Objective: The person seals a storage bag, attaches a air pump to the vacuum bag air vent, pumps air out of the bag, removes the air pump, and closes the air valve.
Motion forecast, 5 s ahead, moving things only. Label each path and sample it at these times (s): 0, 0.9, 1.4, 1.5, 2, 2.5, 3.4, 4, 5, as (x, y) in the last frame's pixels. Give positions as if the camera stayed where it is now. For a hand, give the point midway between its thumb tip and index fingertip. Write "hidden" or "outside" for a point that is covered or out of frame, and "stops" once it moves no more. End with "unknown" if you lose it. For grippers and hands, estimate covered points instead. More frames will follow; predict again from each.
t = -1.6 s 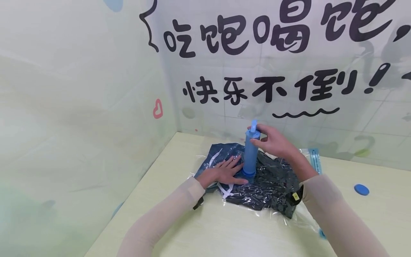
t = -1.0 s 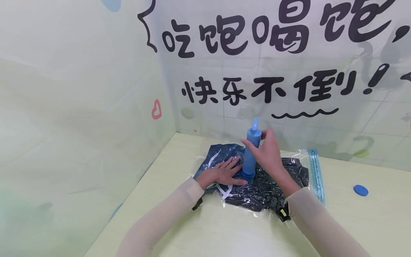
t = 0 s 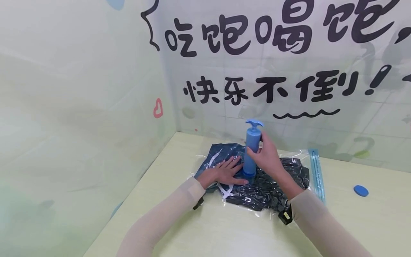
right hand: (245, 140) (246, 144) (240, 144) (240, 142) (245, 143) (245, 143) (241, 147) (244, 145) (247, 146)

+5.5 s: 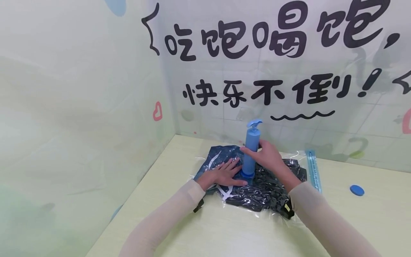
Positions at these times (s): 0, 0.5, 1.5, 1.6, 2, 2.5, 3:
blue hand air pump: (251, 151) (256, 149) (320, 160) (324, 162) (333, 170) (339, 186) (340, 188)
right hand: (241, 147) (249, 145) (312, 158) (317, 161) (326, 172) (331, 187) (332, 190)

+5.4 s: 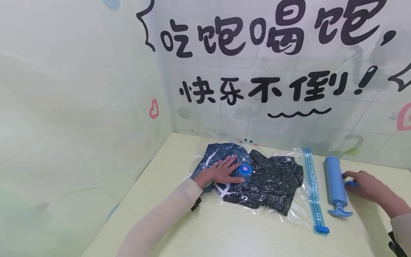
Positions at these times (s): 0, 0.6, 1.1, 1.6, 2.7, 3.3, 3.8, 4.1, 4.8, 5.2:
round blue valve cap: (351, 184) (352, 176) (352, 169) (324, 161) (255, 167) (244, 170) stops

